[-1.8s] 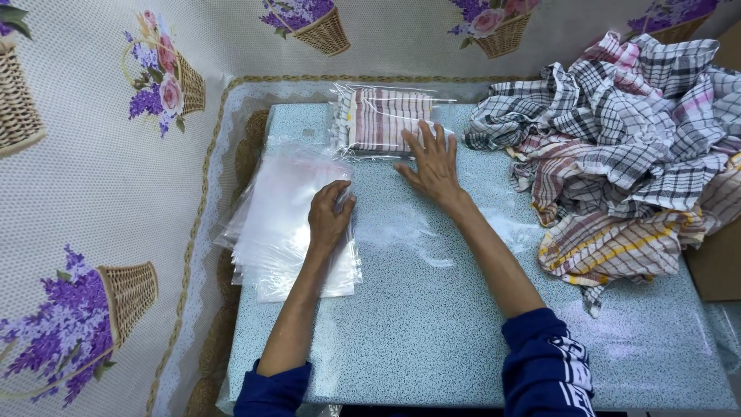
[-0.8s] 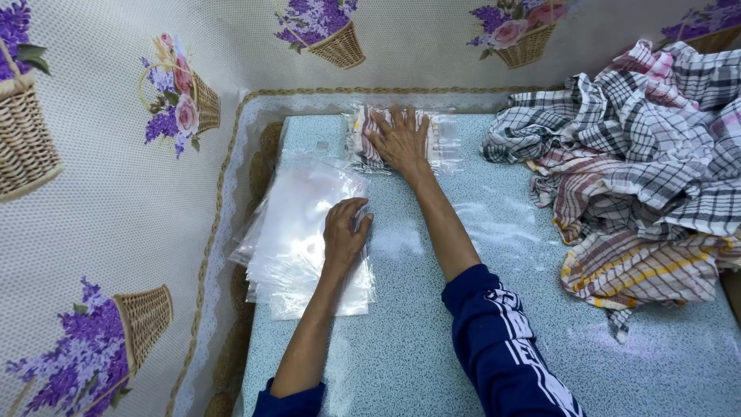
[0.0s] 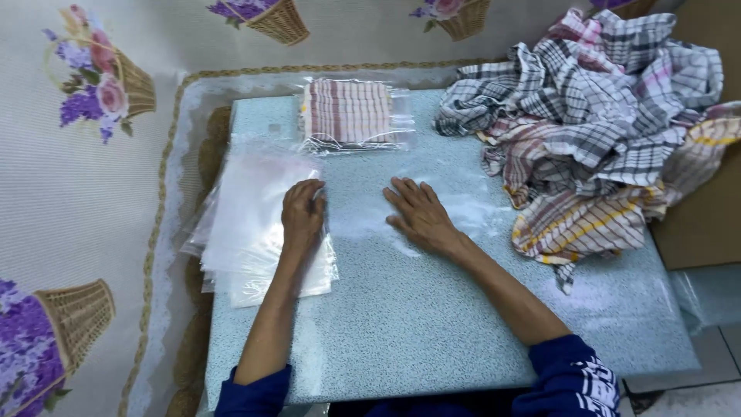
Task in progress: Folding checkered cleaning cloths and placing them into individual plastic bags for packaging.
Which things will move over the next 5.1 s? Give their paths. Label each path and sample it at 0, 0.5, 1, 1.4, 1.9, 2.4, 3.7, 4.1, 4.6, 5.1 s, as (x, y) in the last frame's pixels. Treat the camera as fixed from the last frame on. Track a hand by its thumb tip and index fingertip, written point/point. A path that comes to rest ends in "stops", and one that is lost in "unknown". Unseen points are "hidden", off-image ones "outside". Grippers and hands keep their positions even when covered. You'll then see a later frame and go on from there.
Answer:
black-and-white checkered cloth: (594, 104) (594, 104) (608, 105) (604, 115) (429, 252) (433, 251) (432, 258) (400, 209) (415, 178) (478, 218)
left hand: (322, 198)/(323, 186) (328, 200)/(327, 196) (325, 200)/(328, 196) (326, 200)/(327, 196) (321, 200)/(328, 193) (443, 301)/(444, 274) (392, 162)/(395, 158) (316, 139)/(318, 137) (303, 133)/(311, 128) (309, 214)/(313, 209)
right hand: (385, 220)/(383, 191) (480, 166)/(471, 157) (584, 143)/(597, 119) (636, 118)/(634, 114) (451, 182)/(440, 173) (446, 176)/(457, 158) (445, 189)/(440, 186) (487, 177)/(486, 176) (546, 140)/(548, 133) (690, 158)/(693, 166)

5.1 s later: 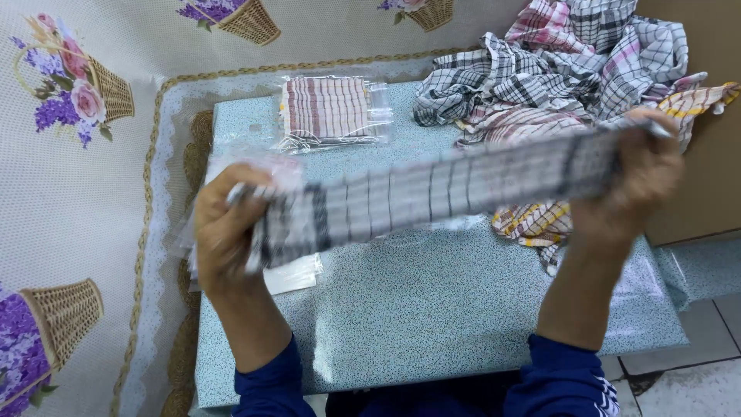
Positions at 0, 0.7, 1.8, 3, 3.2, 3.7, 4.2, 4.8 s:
black-and-white checkered cloth: (434, 195) (391, 224) (399, 237) (392, 234) (391, 235) (398, 235) (398, 235) (392, 238)
left hand: (263, 194)/(269, 189) (291, 151)/(295, 145) (337, 196)/(323, 194) (318, 291)/(323, 255) (307, 297)/(294, 273) (373, 191)/(356, 170) (389, 239)/(375, 210) (360, 182)/(339, 162)
right hand: (633, 127)/(635, 133) (467, 141)/(467, 128) (406, 179)/(413, 157) (329, 230)/(323, 202) (337, 229)/(328, 195) (420, 177)/(426, 152) (418, 202)/(424, 171) (401, 177)/(412, 153)

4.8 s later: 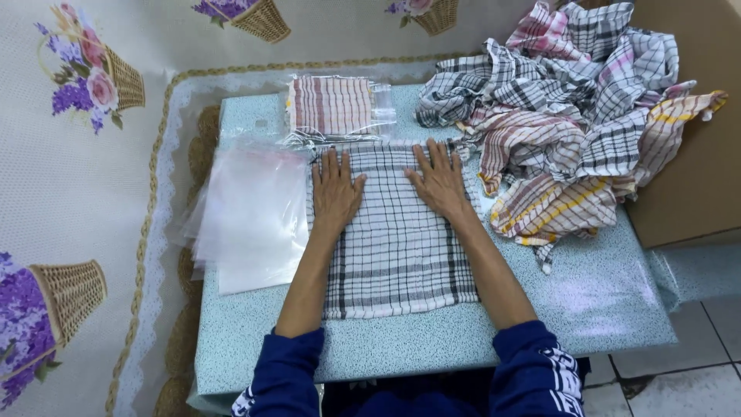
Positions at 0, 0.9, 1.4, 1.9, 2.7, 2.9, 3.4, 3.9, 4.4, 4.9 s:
black-and-white checkered cloth: (394, 229) (391, 223) (391, 221) (396, 222) (393, 201) (391, 193) (388, 195) (396, 178) (393, 177) (390, 167)
left hand: (364, 173)/(344, 154) (355, 165)/(339, 145) (357, 163)/(341, 144) (377, 212)/(368, 189) (412, 264)/(416, 267) (390, 199)/(396, 202) (354, 232)/(353, 206) (325, 169)/(326, 163) (307, 158)/(309, 155) (364, 166)/(361, 151)
right hand: (404, 170)/(415, 147) (415, 154)/(428, 133) (417, 152)/(428, 132) (416, 190)/(421, 166) (420, 276)/(396, 234) (436, 185)/(424, 175) (449, 193)/(443, 165) (476, 151)/(477, 134) (468, 133)/(463, 123) (405, 150)/(411, 126)

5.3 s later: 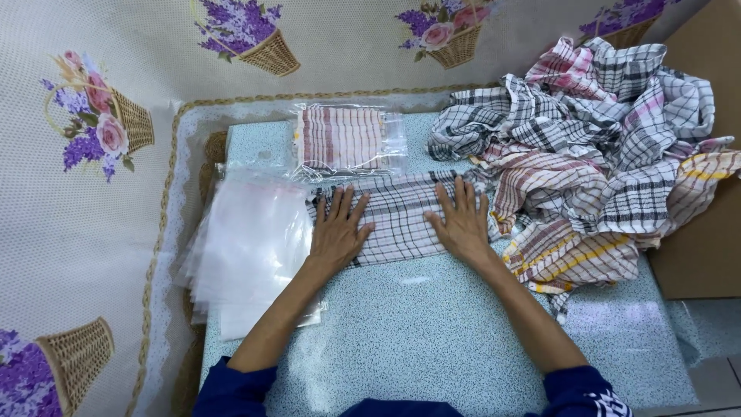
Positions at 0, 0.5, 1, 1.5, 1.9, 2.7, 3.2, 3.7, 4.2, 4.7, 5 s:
black-and-white checkered cloth: (398, 218) (397, 234) (399, 251) (416, 277) (411, 258) (417, 236) stops
left hand: (374, 223)/(367, 198) (436, 369)/(437, 320) (416, 296)/(406, 258) (421, 283)/(414, 249) (406, 289)/(409, 270) (391, 265)/(401, 243) (395, 287)/(402, 243) (390, 282)/(396, 261) (392, 270)/(393, 256) (382, 272)/(389, 268) (427, 293)/(430, 259)
right hand: (425, 210)/(438, 186) (413, 183)/(426, 148) (412, 210)/(413, 180) (414, 238)/(420, 207) (417, 220)/(415, 194) (449, 267)/(432, 251) (458, 268)/(442, 259) (455, 271)/(439, 255) (454, 271)/(440, 255) (454, 271)/(441, 254) (426, 284)/(426, 240)

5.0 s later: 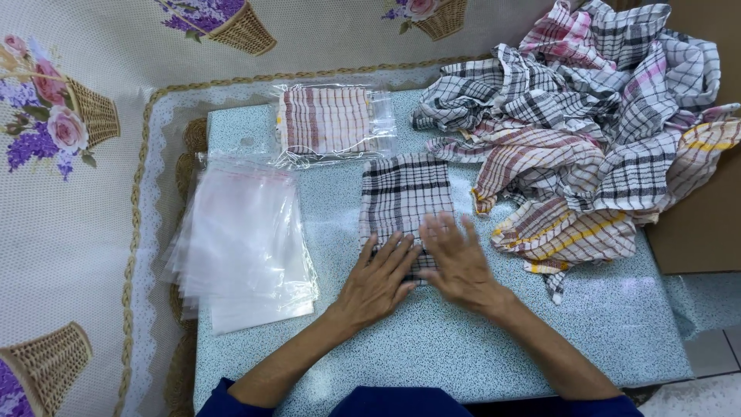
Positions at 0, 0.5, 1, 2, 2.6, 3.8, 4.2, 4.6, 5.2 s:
black-and-white checkered cloth: (408, 220) (406, 226) (402, 251) (396, 249) (397, 251) (401, 251) (456, 215) (454, 214) (464, 218)
clear plastic bag: (241, 233) (241, 233) (241, 233) (241, 233) (241, 233) (241, 233) (223, 224) (216, 210) (341, 232)
left hand: (419, 281)/(421, 246) (421, 300)/(411, 256) (359, 200)/(362, 184) (356, 263)/(366, 260) (359, 281)/(365, 282) (359, 233)/(354, 212) (258, 206)/(229, 192) (246, 205)/(238, 191) (369, 256)/(371, 232)
right hand: (418, 273)/(416, 226) (405, 291)/(403, 247) (447, 183)/(439, 172) (436, 256)/(430, 255) (443, 269)/(436, 270) (400, 264)/(405, 224) (456, 225)/(474, 196) (457, 224)/(468, 198) (400, 250)/(398, 237)

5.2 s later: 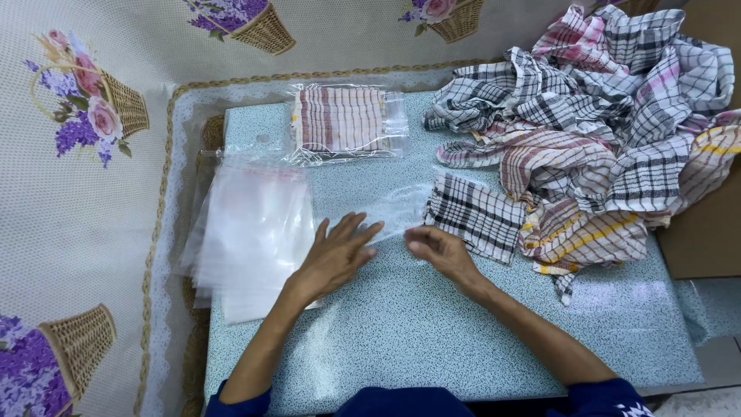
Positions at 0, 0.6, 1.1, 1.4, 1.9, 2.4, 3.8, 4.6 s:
black-and-white checkered cloth: (474, 217) (474, 217) (474, 217) (473, 214) (458, 216) (447, 244) (443, 237) (426, 236)
left hand: (381, 250)/(382, 227) (407, 240)/(397, 231) (388, 227)/(385, 229) (394, 229)/(392, 230) (393, 230)/(392, 232) (393, 227)/(390, 230) (391, 232)/(388, 232) (317, 198)/(314, 183)
right hand: (410, 246)/(409, 233) (414, 260)/(409, 265) (421, 259)/(421, 268) (443, 237)/(442, 213) (458, 223)/(460, 228) (413, 258)/(404, 239) (419, 247)/(405, 246) (393, 247)/(379, 233)

